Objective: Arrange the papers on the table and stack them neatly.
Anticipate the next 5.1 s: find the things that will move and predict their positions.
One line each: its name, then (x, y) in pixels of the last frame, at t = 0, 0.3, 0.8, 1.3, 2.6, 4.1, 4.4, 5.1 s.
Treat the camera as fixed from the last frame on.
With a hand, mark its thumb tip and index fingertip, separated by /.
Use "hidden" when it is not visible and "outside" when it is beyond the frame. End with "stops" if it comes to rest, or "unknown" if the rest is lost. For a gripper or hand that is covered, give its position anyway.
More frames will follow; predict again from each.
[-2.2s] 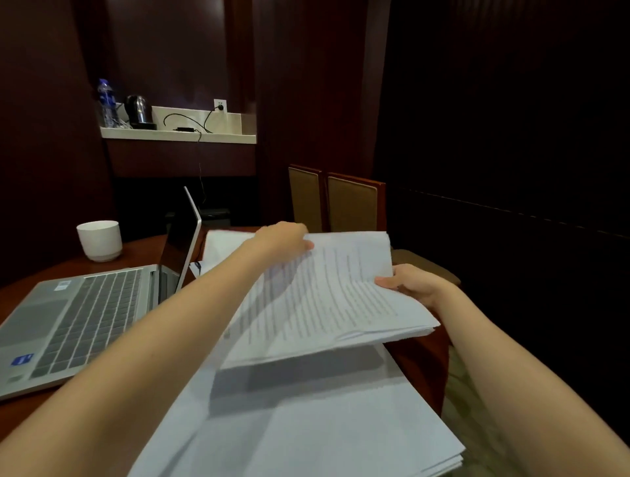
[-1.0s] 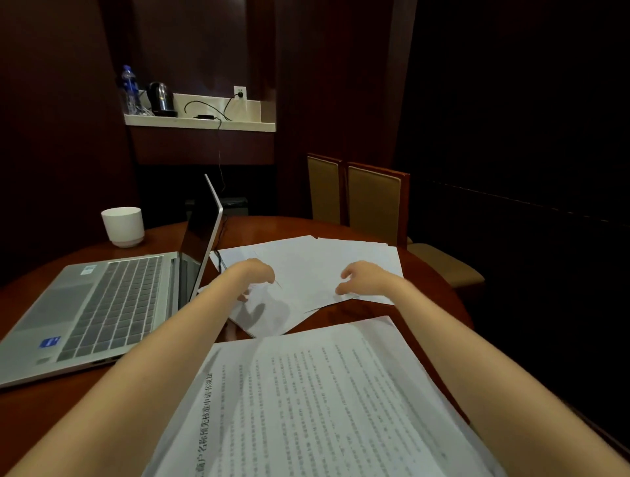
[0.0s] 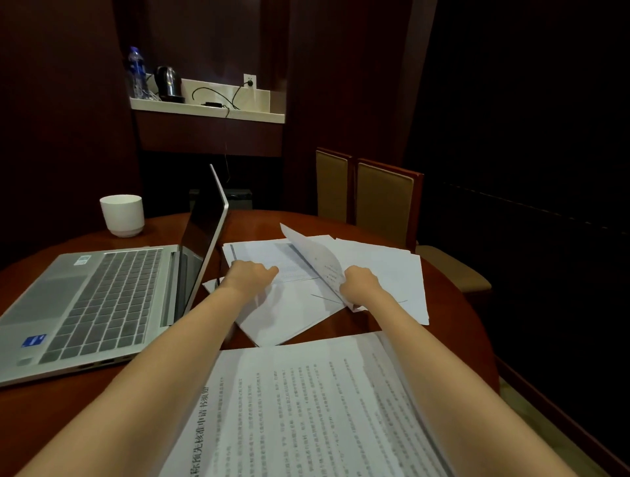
bundle of white paper sheets: (313, 261) (317, 259) (327, 252) (306, 274) (335, 195) (327, 213) (341, 241) (348, 248)
left hand: (252, 274)/(271, 261) (255, 275)/(258, 274) (339, 282)/(338, 280) (264, 259)/(259, 281) (279, 240)/(273, 225) (284, 225)/(278, 215) (273, 204)/(273, 214) (337, 232)/(342, 191)
right hand: (345, 288)/(344, 278) (344, 289)/(344, 277) (346, 243)/(348, 245) (271, 295)/(278, 277) (374, 232)/(380, 219) (387, 253)/(389, 244) (410, 265)/(415, 263) (421, 270)/(421, 264)

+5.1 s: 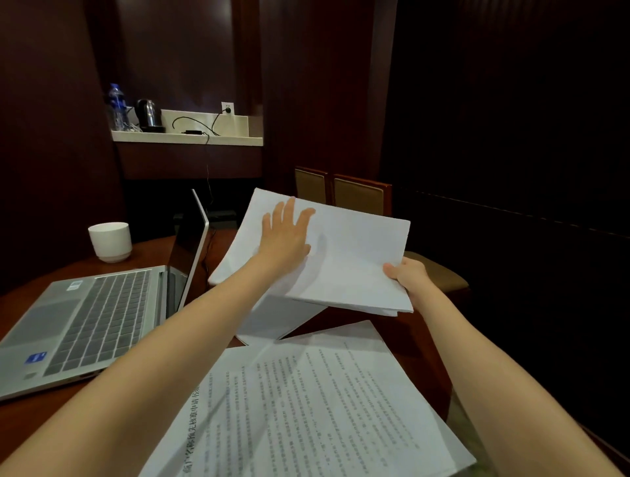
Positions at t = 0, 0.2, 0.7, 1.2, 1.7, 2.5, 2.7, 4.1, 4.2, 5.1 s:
bundle of white paper sheets: (320, 254) (317, 270) (312, 356) (298, 418) (304, 412) stops
thin bundle of white paper sheets: (342, 282) (342, 282) (342, 282) (342, 282) (338, 277) (335, 273) (338, 272) (307, 257) (315, 251) (331, 257)
left hand: (308, 240)/(309, 204) (316, 238)/(314, 205) (299, 288)/(300, 293) (288, 340)/(291, 344) (280, 327)/(255, 296) (279, 331)/(256, 300) (272, 335)/(256, 301) (264, 267)/(257, 260) (267, 261)/(260, 255) (277, 252)/(266, 245)
right hand: (385, 268)/(385, 263) (380, 270)/(379, 268) (369, 303)/(364, 306) (363, 329)/(359, 327) (338, 311)/(350, 287) (347, 302)/(354, 293) (356, 290)/(354, 284) (340, 262)/(364, 249) (359, 250)/(395, 238) (385, 256)/(390, 252)

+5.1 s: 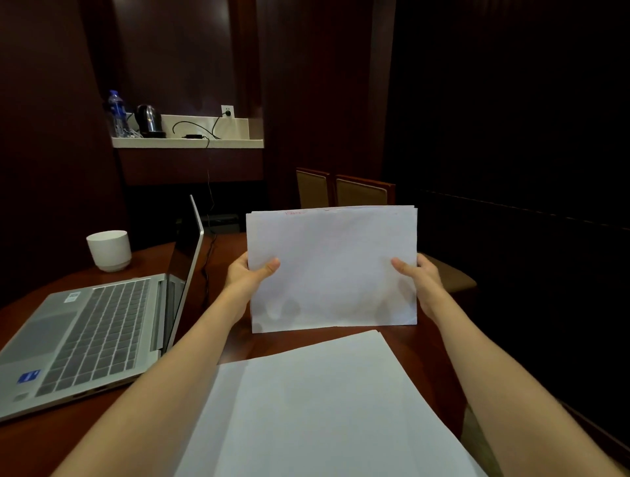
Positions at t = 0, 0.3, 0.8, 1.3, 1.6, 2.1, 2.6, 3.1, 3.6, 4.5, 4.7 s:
stack of printed white papers: hidden hidden (299, 448) (299, 448) (299, 448) (295, 393) (280, 403) (281, 402) (280, 408) (266, 282) (265, 310)
thin bundle of white paper sheets: (333, 268) (330, 268) (333, 276) (321, 390) (297, 436) hidden hidden hidden hidden hidden hidden
left hand: (277, 260)/(265, 251) (271, 264)/(260, 250) (259, 260)/(250, 245) (226, 367)/(228, 365) (178, 421)/(171, 420) (172, 438)/(176, 429) (164, 473)/(161, 442) (176, 470)/(169, 410) (160, 474)/(166, 428) (129, 309)/(71, 230) (136, 338)/(107, 299)
right hand: (390, 260)/(395, 256) (399, 265)/(394, 259) (411, 269)/(405, 262) (405, 346)/(408, 340) (395, 382)/(406, 380) (379, 392)/(393, 362) (354, 397)/(383, 351) (365, 391)/(378, 333) (355, 389)/(368, 341) (361, 288)/(391, 249) (349, 328)/(354, 296)

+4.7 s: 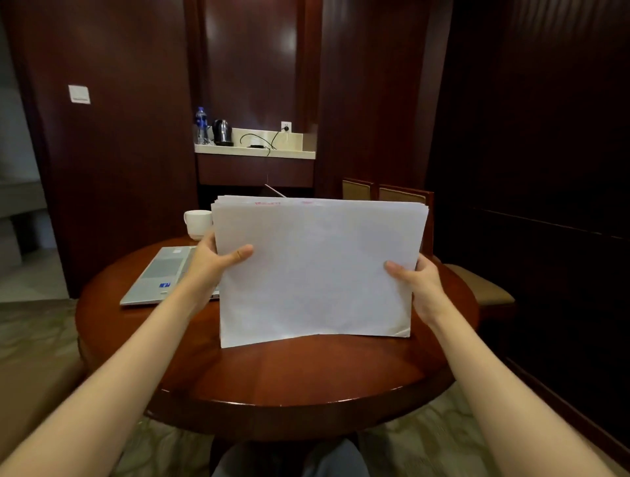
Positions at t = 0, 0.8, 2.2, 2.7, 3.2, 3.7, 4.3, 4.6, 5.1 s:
stack of printed white papers: (318, 269) (318, 252) (343, 235) (342, 234) (341, 226) (324, 207) (322, 239) (322, 259) (329, 306)
left hand: (255, 245)/(240, 221) (245, 229)/(236, 222) (316, 181)/(283, 149) (313, 170)/(296, 155) (296, 164)/(283, 156) (261, 194)/(258, 192) (260, 226)/(251, 207) (263, 234)/(247, 218) (268, 273)/(257, 273)
right hand: (383, 265)/(389, 248) (391, 268)/(397, 258) (393, 193)/(419, 167) (381, 219)/(416, 179) (392, 235)/(423, 205) (388, 246)/(401, 234) (392, 225)/(405, 214) (391, 246)/(393, 238) (390, 277)/(409, 283)

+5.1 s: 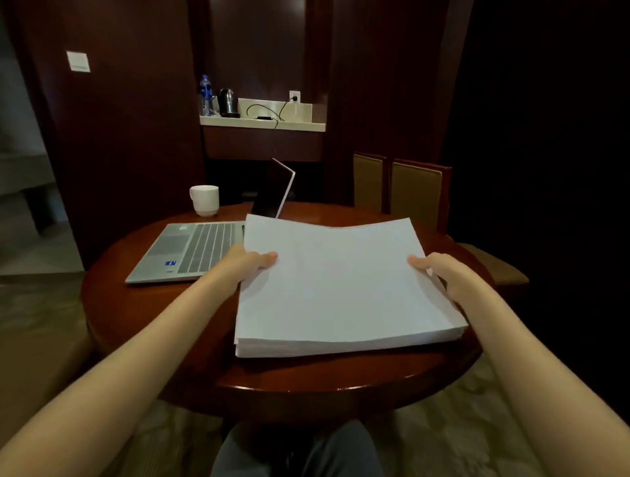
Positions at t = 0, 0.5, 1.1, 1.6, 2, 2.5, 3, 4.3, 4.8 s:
stack of printed white papers: (340, 287) (331, 319) (331, 325) (312, 325) stops
left hand: (276, 253)/(264, 253) (266, 291)/(246, 290) (251, 280)/(236, 274) (245, 251)/(230, 271) (244, 243)/(228, 253) (232, 250)/(216, 262) (250, 267)/(257, 280) (162, 240)/(154, 222) (114, 203)/(117, 188)
right hand: (404, 258)/(424, 264) (391, 291)/(412, 281) (396, 262)/(404, 280) (398, 252)/(402, 279) (372, 266)/(384, 260) (302, 252)/(310, 250) (325, 267)/(341, 270) (172, 243)/(178, 225) (139, 213)/(149, 200)

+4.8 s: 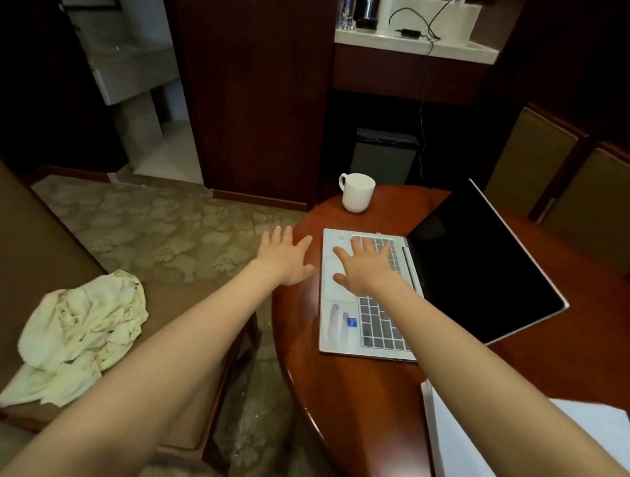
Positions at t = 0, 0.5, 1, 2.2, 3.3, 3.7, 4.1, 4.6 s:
white ceramic mug: (357, 192) (357, 192) (357, 192) (360, 190) (442, 175) (485, 182) (522, 200) (545, 219)
left hand: (313, 262)/(307, 229) (307, 221)/(311, 194) (330, 198)/(336, 176) (347, 199)/(366, 184) (423, 181)/(452, 173) (464, 186)/(495, 182) (503, 203)/(533, 198) (526, 219)/(563, 214)
right hand: (333, 272)/(336, 243) (337, 236)/(346, 213) (362, 210)/(372, 194) (349, 195)/(374, 187) (424, 176)/(456, 174) (465, 184)/(500, 184) (501, 203)/(536, 205) (525, 223)/(565, 223)

